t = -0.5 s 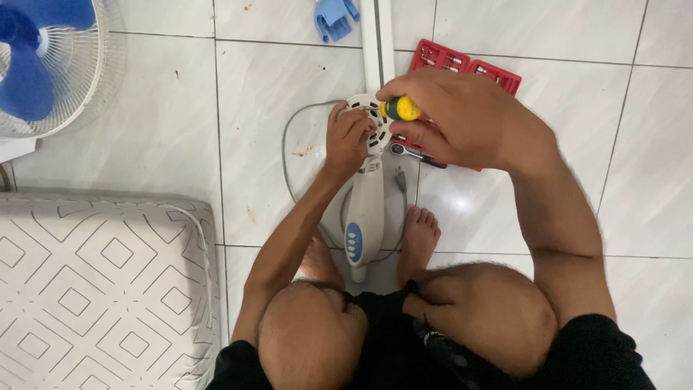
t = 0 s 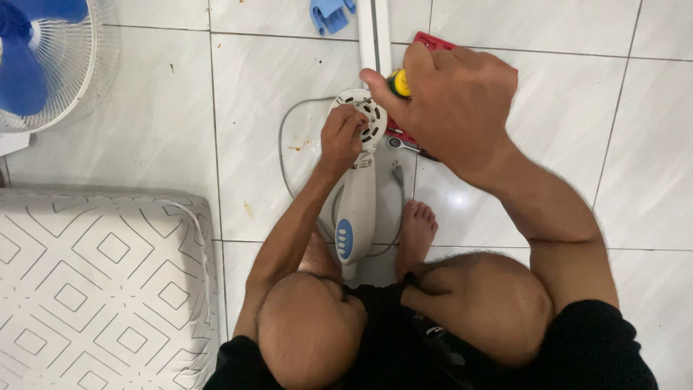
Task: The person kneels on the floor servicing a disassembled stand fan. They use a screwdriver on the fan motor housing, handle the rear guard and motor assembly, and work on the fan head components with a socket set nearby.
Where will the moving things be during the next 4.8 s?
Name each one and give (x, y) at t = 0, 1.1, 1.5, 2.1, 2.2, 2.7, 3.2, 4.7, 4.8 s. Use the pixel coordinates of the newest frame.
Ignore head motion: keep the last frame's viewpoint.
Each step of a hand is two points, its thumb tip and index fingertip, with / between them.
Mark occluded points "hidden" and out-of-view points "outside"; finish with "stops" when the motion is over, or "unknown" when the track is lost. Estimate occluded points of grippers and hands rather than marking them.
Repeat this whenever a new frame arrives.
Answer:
yellow and green screwdriver: (397, 85) (388, 101) (392, 96) (397, 110) (441, 99) (394, 97) (390, 110) (386, 135) (386, 135)
left hand: (361, 124)/(363, 119) (361, 124)/(361, 121) (361, 122)/(362, 117) (359, 121)/(358, 113) (364, 126)/(361, 115) (353, 130)/(350, 105) (356, 124)/(360, 106) stops
right hand: (376, 83)/(427, 86) (415, 82)/(394, 111) (386, 104)/(374, 108) (383, 114)/(372, 109) (428, 106)/(412, 99) (383, 108)/(387, 102) (392, 131)/(387, 122) (428, 43)/(425, 37) (424, 39)/(421, 33)

